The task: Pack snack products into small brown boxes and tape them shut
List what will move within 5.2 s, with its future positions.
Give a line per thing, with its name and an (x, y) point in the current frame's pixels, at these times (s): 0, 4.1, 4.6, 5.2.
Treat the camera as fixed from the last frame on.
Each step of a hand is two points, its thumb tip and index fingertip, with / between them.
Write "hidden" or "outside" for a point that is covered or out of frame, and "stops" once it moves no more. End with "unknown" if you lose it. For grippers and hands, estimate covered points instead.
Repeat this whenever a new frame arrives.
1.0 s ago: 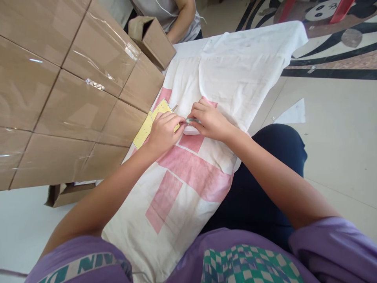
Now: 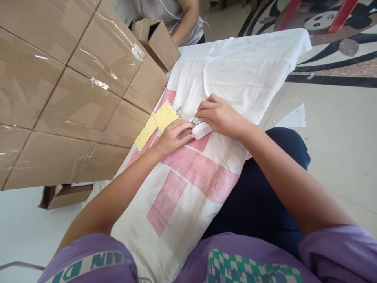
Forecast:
white tape dispenser: (201, 130) hidden (196, 114) (202, 115)

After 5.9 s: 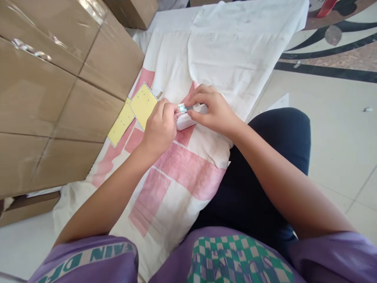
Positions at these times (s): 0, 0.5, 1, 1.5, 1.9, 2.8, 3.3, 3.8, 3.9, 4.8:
left hand: (176, 111)/(178, 117) (176, 112)/(176, 118) (174, 113)/(175, 119) (176, 113)/(178, 120) (171, 110)/(171, 115) (178, 114)/(165, 119) (178, 117)/(167, 120) unknown
right hand: (187, 114)/(185, 110) (189, 113)/(183, 109) (184, 115)/(177, 107) (181, 112)/(179, 110) (182, 112)/(179, 109) (180, 114)/(179, 112) (179, 115)/(179, 112) (180, 115)/(179, 111) stops

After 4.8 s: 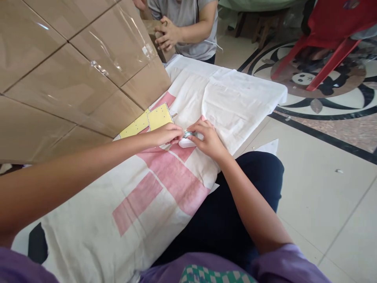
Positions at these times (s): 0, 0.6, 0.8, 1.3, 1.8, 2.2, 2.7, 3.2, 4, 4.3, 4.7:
left hand: (182, 137)/(177, 140) (181, 135)/(173, 138) (185, 141)/(179, 142) (175, 139)/(171, 141) (174, 137)/(167, 138) (161, 144)/(155, 145) (162, 126)/(159, 140) (188, 137)/(185, 137) (183, 143)/(176, 142) (183, 138)/(172, 137) (186, 145)/(175, 142)
right hand: (188, 136)/(186, 134) (189, 136)/(186, 134) (188, 136)/(186, 134) (192, 137)/(188, 134) (187, 137)/(185, 135) (198, 135)/(193, 136) (200, 136)/(195, 136) (199, 136)/(195, 136) (199, 135)/(195, 136) (199, 135)/(195, 132) (184, 141)/(182, 136)

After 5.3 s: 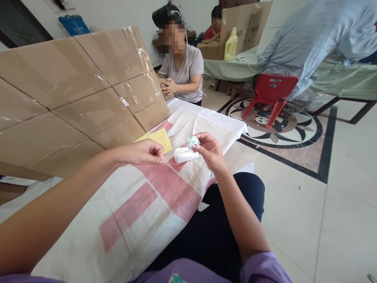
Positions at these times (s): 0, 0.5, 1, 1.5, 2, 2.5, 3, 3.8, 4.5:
white tape dispenser: (186, 156) (186, 156) (186, 156) (178, 155) (176, 155) (181, 155) (179, 155) (181, 154) (182, 155)
clear tape roll with green-printed core: (193, 142) (189, 154) (170, 132) (179, 149) (175, 151) (179, 151) (177, 151) (179, 152) (180, 152)
left hand: (167, 165)/(155, 162) (150, 181)/(134, 181) (122, 191)/(105, 194) (143, 173)/(132, 176) (150, 140)/(147, 143) (153, 142)/(151, 143) (157, 144)/(156, 144) (157, 137)/(157, 139) (157, 137)/(156, 138)
right hand: (193, 147)/(194, 141) (187, 162)/(186, 144) (172, 133)/(172, 121) (180, 152)/(175, 149) (173, 153)/(170, 150) (177, 152)/(179, 152) (176, 154)/(175, 150) (179, 153)/(177, 148) (180, 151)/(183, 152)

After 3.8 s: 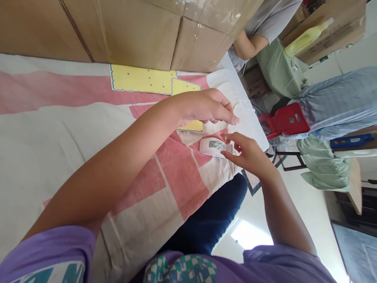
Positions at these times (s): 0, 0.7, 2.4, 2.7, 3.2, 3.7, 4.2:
white tape dispenser: (214, 148) (214, 148) hidden (212, 151) (213, 151) (217, 149) (214, 140)
clear tape roll with green-printed core: (217, 145) (215, 144) hidden (216, 148) (218, 149) (222, 146) (216, 135)
left hand: (237, 127)/(226, 124) (237, 126)/(226, 122) (233, 124)/(224, 122) (232, 127)/(225, 123) (234, 129)/(227, 124) (241, 129)/(233, 126) (231, 116)/(219, 114)
right hand: (222, 151)/(219, 140) (222, 147)/(222, 149) unknown

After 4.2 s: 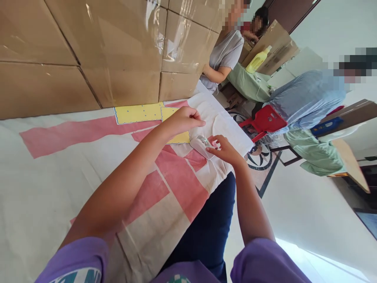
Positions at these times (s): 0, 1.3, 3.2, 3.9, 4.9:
purple snack packet: hidden hidden outside outside (105, 164)
left hand: (205, 125)/(196, 125) (228, 167)/(226, 156) unknown
right hand: (205, 148)/(208, 144) (224, 156)/(218, 161) outside outside (67, 249)/(1, 253)

